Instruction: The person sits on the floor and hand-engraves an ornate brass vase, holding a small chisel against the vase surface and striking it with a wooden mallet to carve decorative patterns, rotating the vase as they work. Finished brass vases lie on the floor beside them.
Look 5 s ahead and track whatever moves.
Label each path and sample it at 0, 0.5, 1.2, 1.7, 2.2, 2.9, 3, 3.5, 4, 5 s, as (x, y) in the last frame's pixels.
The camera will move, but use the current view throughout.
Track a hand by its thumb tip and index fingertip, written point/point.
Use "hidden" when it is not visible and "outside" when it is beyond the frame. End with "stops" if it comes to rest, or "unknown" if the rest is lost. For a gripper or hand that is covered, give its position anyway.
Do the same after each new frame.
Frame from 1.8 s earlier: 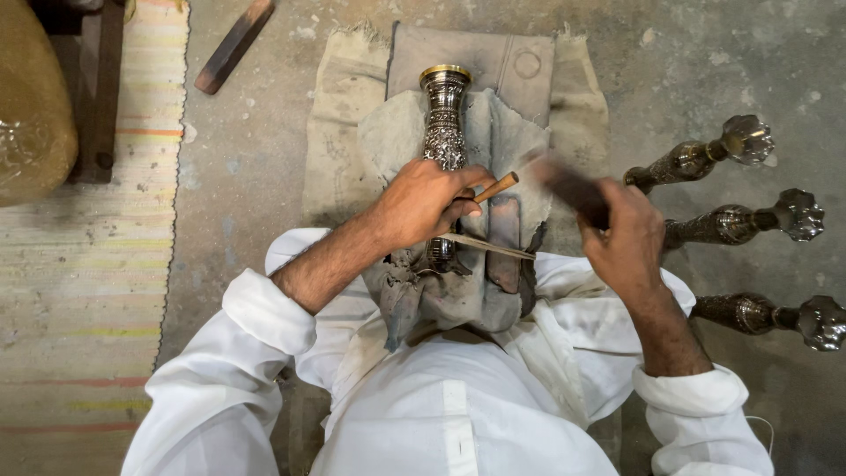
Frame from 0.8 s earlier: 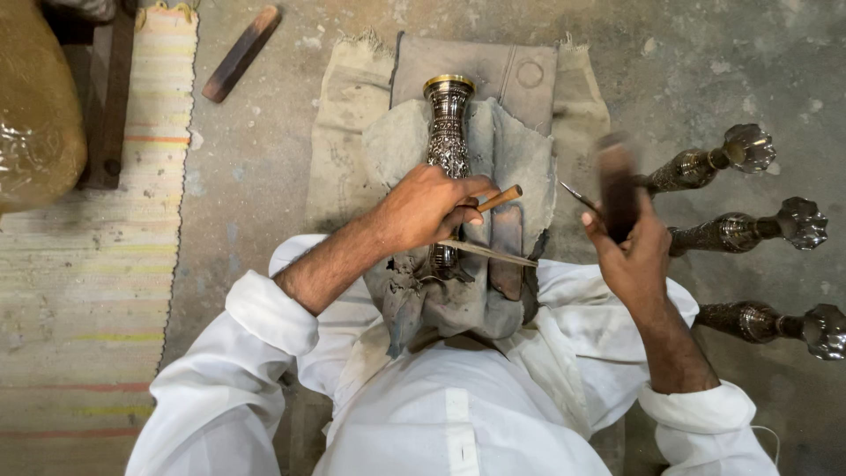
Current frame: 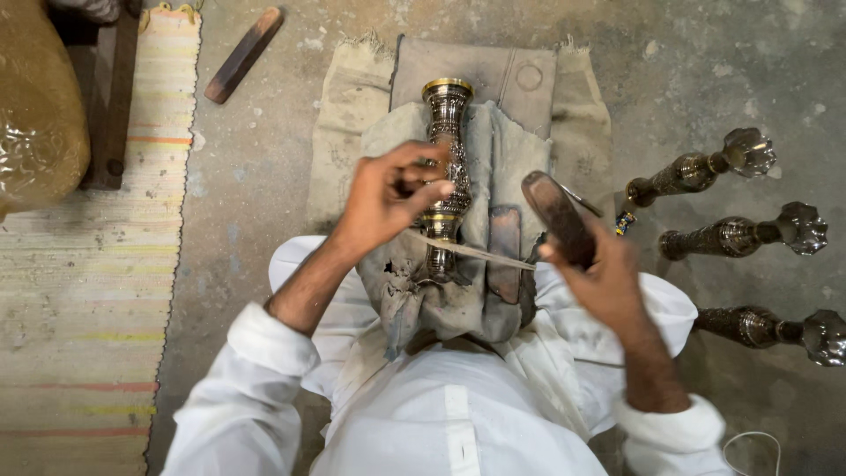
small wooden-handled chisel: (442, 159) (381, 206) (446, 169) (479, 167) (490, 174) (490, 173) (492, 174) (490, 176) (486, 162) (477, 176)
dark wooden mallet stick: (568, 231) (471, 261) (549, 265) (577, 231) (626, 184) (609, 184) (615, 182) (603, 188) (622, 169) (654, 151)
left hand: (445, 187)/(444, 155) (390, 220)/(385, 197) (449, 195)/(448, 162) (481, 188)/(485, 150) (491, 194)/(490, 163) (487, 194)/(489, 161) (489, 193)/(491, 160) (486, 194)/(492, 161) (483, 185)/(486, 152) (475, 195)/(477, 164)
right hand: (538, 250)/(557, 215) (463, 287)/(473, 264) (533, 263)/(524, 246) (550, 246)/(547, 219) (586, 203)/(603, 186) (595, 192)/(612, 174) (596, 200)/(609, 180) (598, 201)/(613, 180) (603, 193)/(625, 171) (609, 163)/(634, 155)

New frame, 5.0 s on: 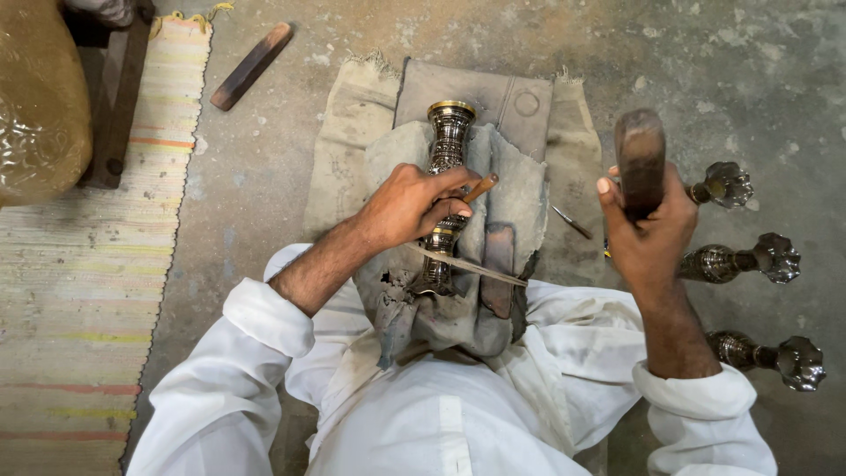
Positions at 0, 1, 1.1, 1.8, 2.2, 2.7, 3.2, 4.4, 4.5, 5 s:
small wooden-handled chisel: (475, 193) (478, 195) (479, 197) (477, 183) (460, 186) (463, 191) (466, 191) (465, 182) (466, 183) (442, 189)
dark wooden mallet stick: (641, 178) (595, 196) (604, 205) (611, 197) (580, 204) (606, 164) (599, 171) (618, 178) (603, 156) (589, 173)
left hand: (472, 211)/(475, 182) (473, 213)/(478, 187) (474, 212)/(481, 185) (474, 206)/(479, 172) (454, 206)/(463, 170) (456, 206)/(460, 174) (456, 208)/(465, 176) (460, 202)/(464, 169) (460, 202)/(464, 168) (441, 203)/(445, 172)
right hand: (600, 187)/(623, 182) (589, 203)/(608, 186) (592, 206)/(607, 187) (598, 198)/(612, 173) (572, 226)/(589, 204) (588, 176)/(606, 164) (597, 184)/(600, 158) (603, 178)/(609, 156) (600, 180)/(606, 153) (576, 180)/(579, 156)

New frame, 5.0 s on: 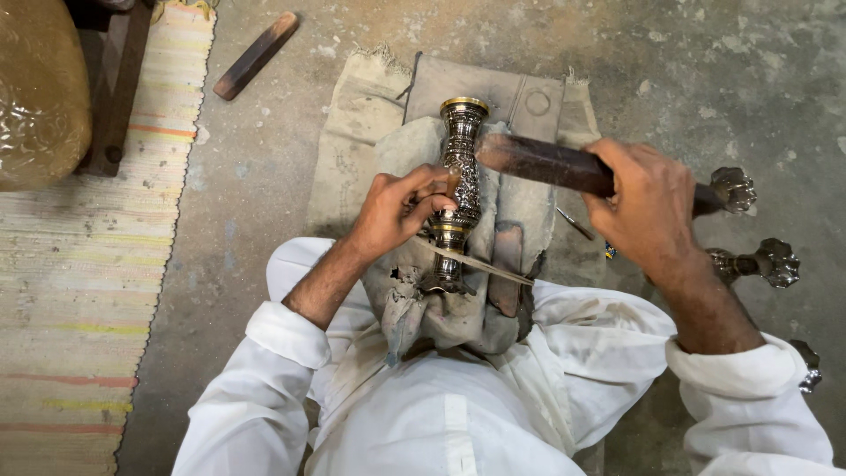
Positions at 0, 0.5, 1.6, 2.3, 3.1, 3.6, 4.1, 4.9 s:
small wooden-handled chisel: (449, 186) (454, 184) (455, 187) (439, 172) (489, 166) (487, 164) (485, 165) (479, 165)
dark wooden mallet stick: (598, 175) (616, 159) (613, 159) (626, 156) (612, 157) (603, 159) (614, 166) (594, 147)
left hand: (448, 201)/(453, 170) (448, 201)/(452, 168) (446, 200)/(455, 172) (445, 178)/(445, 153) (482, 189)/(484, 164) (480, 189)/(482, 164) (477, 190)/(481, 165) (472, 190)/(478, 163)
right hand: (585, 181)/(589, 158) (598, 167)/(589, 143) (600, 166)/(593, 144) (607, 169)/(595, 142) (601, 182)/(611, 158) (600, 183)/(605, 155) (596, 174)/(605, 150) (594, 174)/(598, 146)

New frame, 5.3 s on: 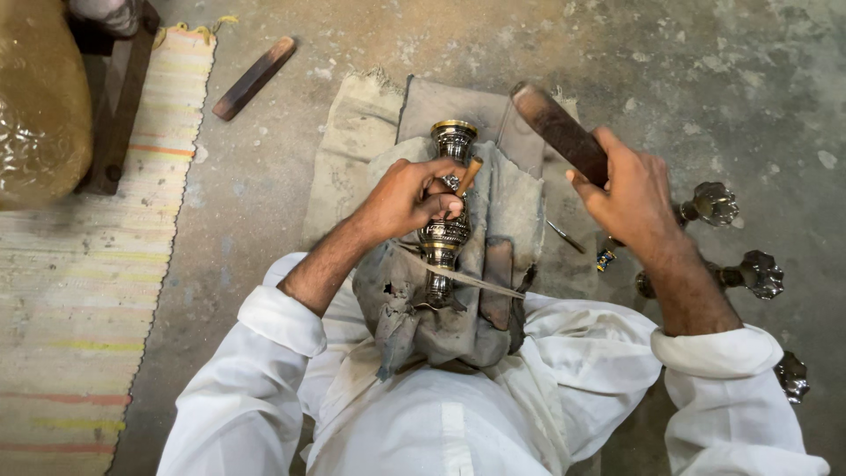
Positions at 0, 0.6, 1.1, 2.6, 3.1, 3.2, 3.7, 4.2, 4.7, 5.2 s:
small wooden-handled chisel: (467, 181) (460, 182) (453, 183) (435, 185) (421, 181) (405, 183) (381, 219) (428, 201) (490, 223) (488, 225)
dark wooden mallet stick: (584, 153) (576, 155) (569, 139) (572, 131) (569, 144) (527, 169) (468, 299) (522, 293) (578, 258) (598, 257)
left hand: (460, 204)/(465, 179) (455, 207)/(463, 174) (449, 207)/(455, 176) (436, 202)/(441, 179) (424, 196)/(424, 173) (411, 196)/(408, 175) (387, 224)/(383, 212) (435, 224)/(430, 195) (481, 235)/(489, 214) (480, 239)/(489, 213)
right hand: (579, 182)/(583, 157) (567, 175)/(580, 147) (572, 173)/(563, 142) (563, 147)/(549, 117) (552, 159)/(537, 131) (522, 201)/(535, 179) (463, 317)/(473, 302) (489, 303)/(499, 301) (558, 276)/(577, 257) (591, 268)/(603, 232)

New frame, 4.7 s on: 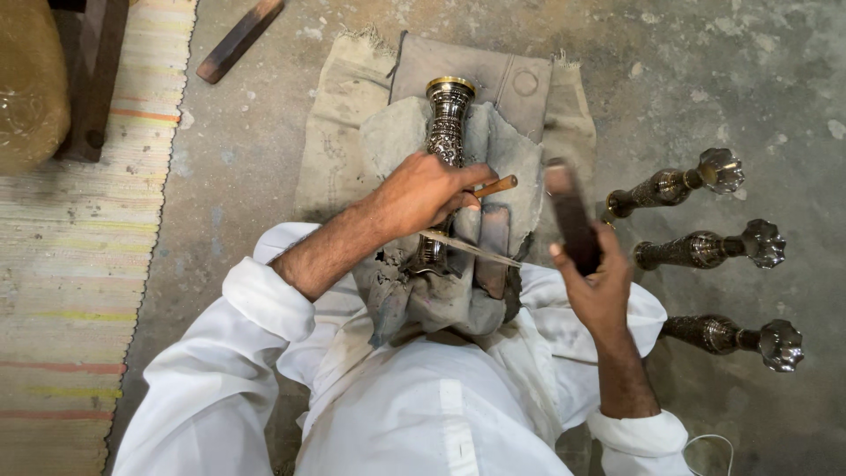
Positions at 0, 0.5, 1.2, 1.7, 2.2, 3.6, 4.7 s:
small wooden-handled chisel: (486, 190) (484, 193) (485, 190) (481, 190) (472, 191) (451, 189) (414, 186)
dark wooden mallet stick: (576, 227) (597, 225) (598, 214) (603, 217) (612, 200) (609, 181) (602, 144)
left hand: (477, 203)/(486, 181) (476, 207)/(486, 180) (476, 207)/(490, 178) (472, 204)/(480, 181) (467, 204)/(470, 182) (445, 205)/(453, 177) (423, 195)/(430, 180)
right hand: (555, 246)/(576, 227) (589, 237)/(603, 199) (594, 230)/(611, 198) (601, 232)/(611, 195) (597, 220)/(616, 193) (592, 180)/(590, 153) (575, 149)/(558, 124)

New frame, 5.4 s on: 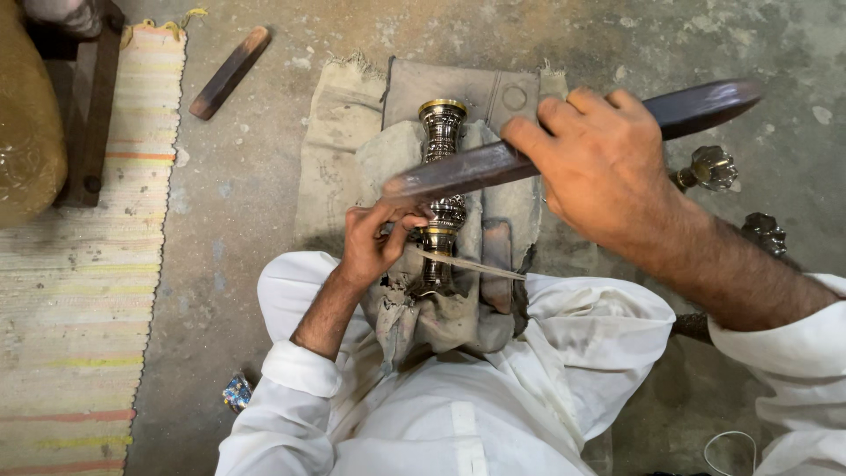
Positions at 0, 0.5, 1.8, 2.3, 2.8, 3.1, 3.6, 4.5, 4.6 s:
small wooden-handled chisel: (400, 209) (399, 206) (387, 211) (474, 219) (473, 215) (474, 214) (472, 217) (455, 213) (457, 212)
dark wooden mallet stick: (571, 140) (535, 130) (552, 223) (548, 246) (579, 218) (591, 196) (591, 223) (605, 180) (594, 201)
left hand: (415, 212)/(417, 200) (409, 212)/(407, 199) (395, 221)/(390, 198) (468, 236)/(473, 210) (470, 234)/(470, 207) (468, 233)/(471, 206) (471, 233)/(473, 208) (446, 229)/(453, 198) (446, 230)/(454, 199)
right hand: (541, 154)/(517, 130) (526, 138)/(502, 115) (533, 261)/(535, 239) (538, 276)/(546, 258) (577, 222)/(582, 198) (578, 222)/(586, 197) (581, 228)/(592, 206) (573, 203)/(588, 175) (580, 206)/(584, 178)

